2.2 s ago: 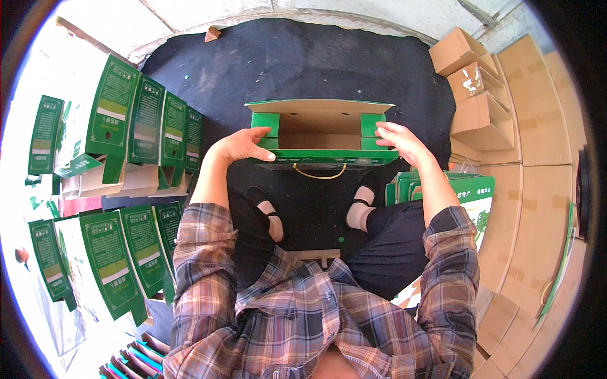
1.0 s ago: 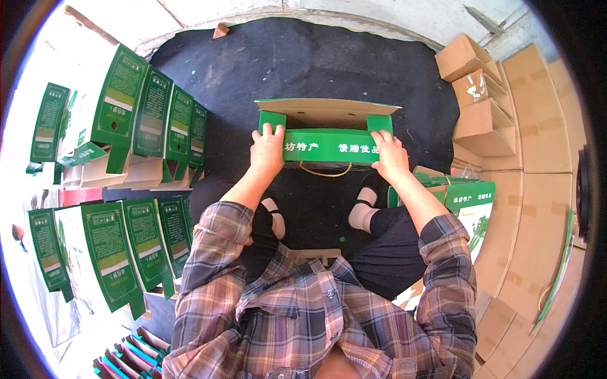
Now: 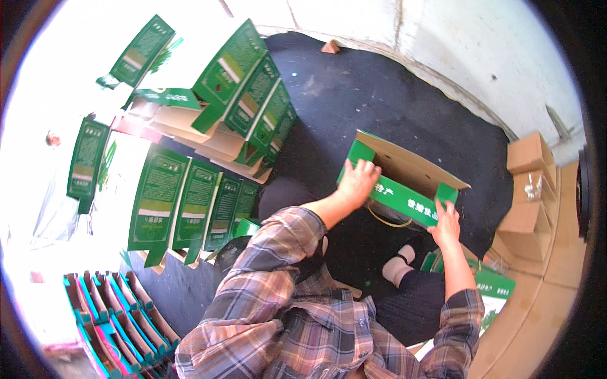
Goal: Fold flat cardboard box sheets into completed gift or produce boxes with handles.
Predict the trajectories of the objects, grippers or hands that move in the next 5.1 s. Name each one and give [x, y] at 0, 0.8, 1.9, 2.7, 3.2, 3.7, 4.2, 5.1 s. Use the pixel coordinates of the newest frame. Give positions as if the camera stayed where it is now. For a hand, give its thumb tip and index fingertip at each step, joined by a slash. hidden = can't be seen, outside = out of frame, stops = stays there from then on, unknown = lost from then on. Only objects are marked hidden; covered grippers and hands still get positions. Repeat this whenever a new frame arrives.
green and white gift box with handle: [400, 185] [400, 186] [104, 140] [108, 165] [101, 187] stops
green and white gift box with handle: [482, 296] [482, 296] [482, 296] [482, 296] [482, 296] [482, 296] [460, 320] [505, 329]
left hand: [366, 184]/[377, 167] [390, 190]/[375, 172] [57, 206]/[65, 189] [76, 226]/[83, 224] [273, 362]/[281, 361] outside [377, 243]/[384, 240] [345, 234]/[356, 220]
right hand: [432, 232]/[439, 201] [462, 204]/[470, 187] [468, 190]/[470, 179] [462, 195]/[464, 185] [460, 182]/[462, 171] [457, 297]/[454, 292] [414, 314]/[410, 307] [484, 328]/[484, 321]

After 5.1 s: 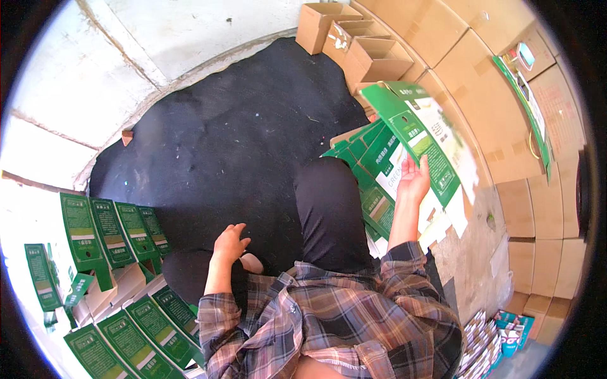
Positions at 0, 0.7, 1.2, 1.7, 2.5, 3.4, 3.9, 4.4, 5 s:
green and white gift box with handle: [425, 142] [229, 66] [163, 174] [173, 185] [151, 202] [161, 189] [170, 187] [179, 182] [176, 186]
left hand: [247, 240]/[243, 224] [209, 202]/[202, 190] [125, 202]/[125, 200] [147, 193]/[141, 191] [145, 197]/[138, 192] [152, 195]/[148, 187] [166, 195]/[156, 198] [182, 202]/[160, 186] [178, 201]/[159, 178]
right hand: [426, 157]/[420, 154] [357, 58]/[356, 46] [303, 73]/[298, 67] [283, 91]/[306, 65] [275, 85]/[303, 59] [284, 109]/[271, 90] [278, 110]/[262, 91] [277, 104]/[264, 80] [249, 130]/[232, 109]

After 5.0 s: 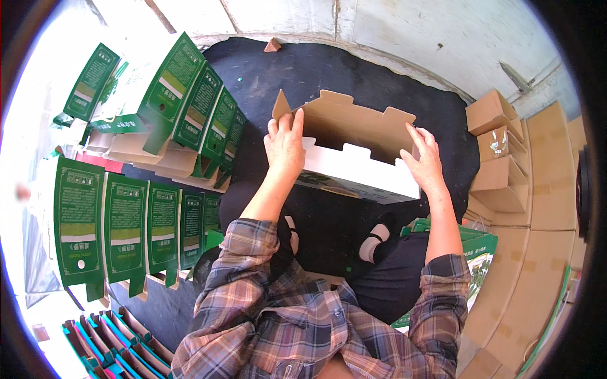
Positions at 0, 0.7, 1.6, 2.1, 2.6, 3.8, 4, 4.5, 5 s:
green and white gift box with handle: [351, 154] [353, 159] [352, 166] [350, 186] [358, 154] [352, 164] stops
left hand: [295, 145]/[299, 112] [316, 153]/[320, 145] [315, 154]/[311, 122] [300, 129]/[293, 137] [301, 129]/[296, 121] [298, 144]/[293, 134] [306, 150]/[301, 134] [310, 163]/[305, 140] [311, 167]/[311, 149]
right hand: [405, 155]/[409, 127] [413, 145]/[415, 135] [391, 170]/[406, 144] [426, 165]/[419, 177] [434, 165]/[428, 164] [415, 183]/[410, 177] [413, 176]/[411, 169] [403, 168]/[401, 165] [392, 202]/[393, 171]

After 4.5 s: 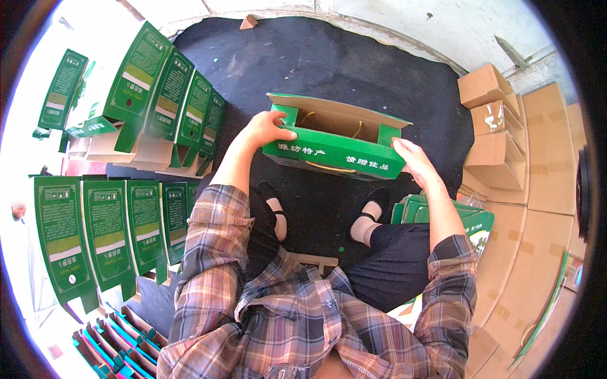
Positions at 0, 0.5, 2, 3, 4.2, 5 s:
green and white gift box with handle: [337, 140] [339, 138] [347, 130] [134, 10] [95, 62] [98, 55]
left hand: [292, 141]/[285, 117] [294, 145]/[292, 126] [312, 159]/[311, 132] [71, 72]/[89, 58] [56, 100]/[71, 97] [54, 105]/[55, 106]
right hand: [394, 144]/[391, 140] [383, 180]/[383, 147] [394, 163]/[400, 133] [401, 156]/[399, 145] [397, 157]/[396, 144] [393, 157]/[392, 142]

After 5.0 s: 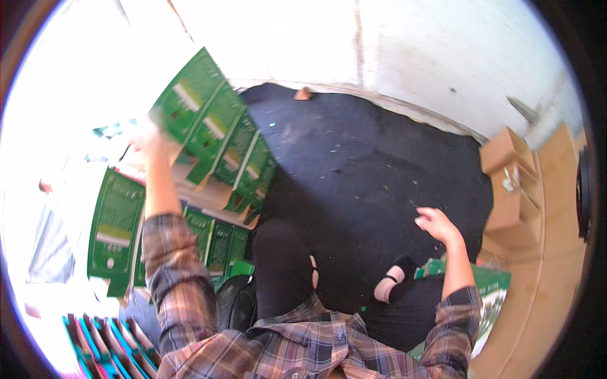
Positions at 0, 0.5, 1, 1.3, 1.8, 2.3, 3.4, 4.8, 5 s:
green and white gift box with handle: [486, 298] [486, 298] [452, 317] [456, 320] [459, 329] [466, 332] [513, 193] [376, 258] [379, 258]
left hand: [129, 119]/[128, 121] [333, 265]/[345, 254] [347, 288]/[355, 276] [357, 294]/[363, 282] [362, 295]/[369, 284] [367, 299]/[374, 287] [311, 228]/[314, 217] [276, 194]/[269, 183] [275, 198]/[268, 186]
right hand: [413, 220]/[413, 208] [445, 212]/[447, 199] [407, 331]/[398, 330] [413, 336]/[404, 332] [430, 344]/[422, 339] [452, 350]/[449, 342] [519, 247]/[524, 228] [443, 203]/[480, 187] [441, 207]/[475, 185]

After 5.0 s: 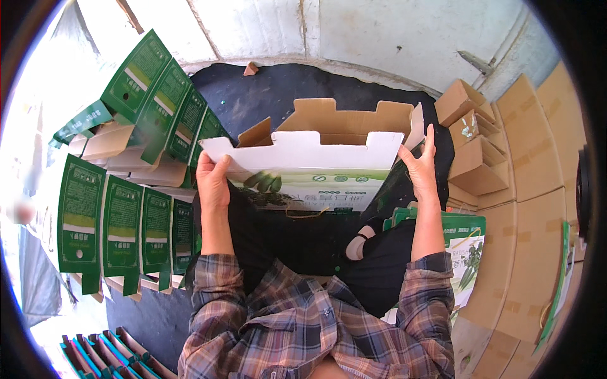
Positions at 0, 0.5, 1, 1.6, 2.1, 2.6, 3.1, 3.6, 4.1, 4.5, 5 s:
green and white gift box with handle: [318, 163] [319, 170] [323, 172] [320, 175] [322, 177] [322, 178] [320, 183] [324, 190] [331, 199] [332, 162] [331, 181]
left hand: [229, 155]/[221, 146] [249, 161]/[245, 155] [256, 169]/[250, 159] [274, 178]/[255, 154] [275, 180]/[260, 152] [280, 182]/[283, 176] [284, 178]/[273, 150] [278, 168]/[270, 155] [268, 173]/[270, 172] [257, 165]/[263, 165] [259, 164]/[266, 170]
right hand: [398, 147]/[432, 127] [404, 164]/[404, 135] [402, 161]/[399, 137] [396, 156]/[394, 135] [367, 172]/[362, 151] [379, 156]/[378, 144] [362, 179]/[371, 153] [374, 171]/[382, 160] [398, 171]/[387, 182] [402, 169]/[396, 168] [392, 183]/[387, 182]

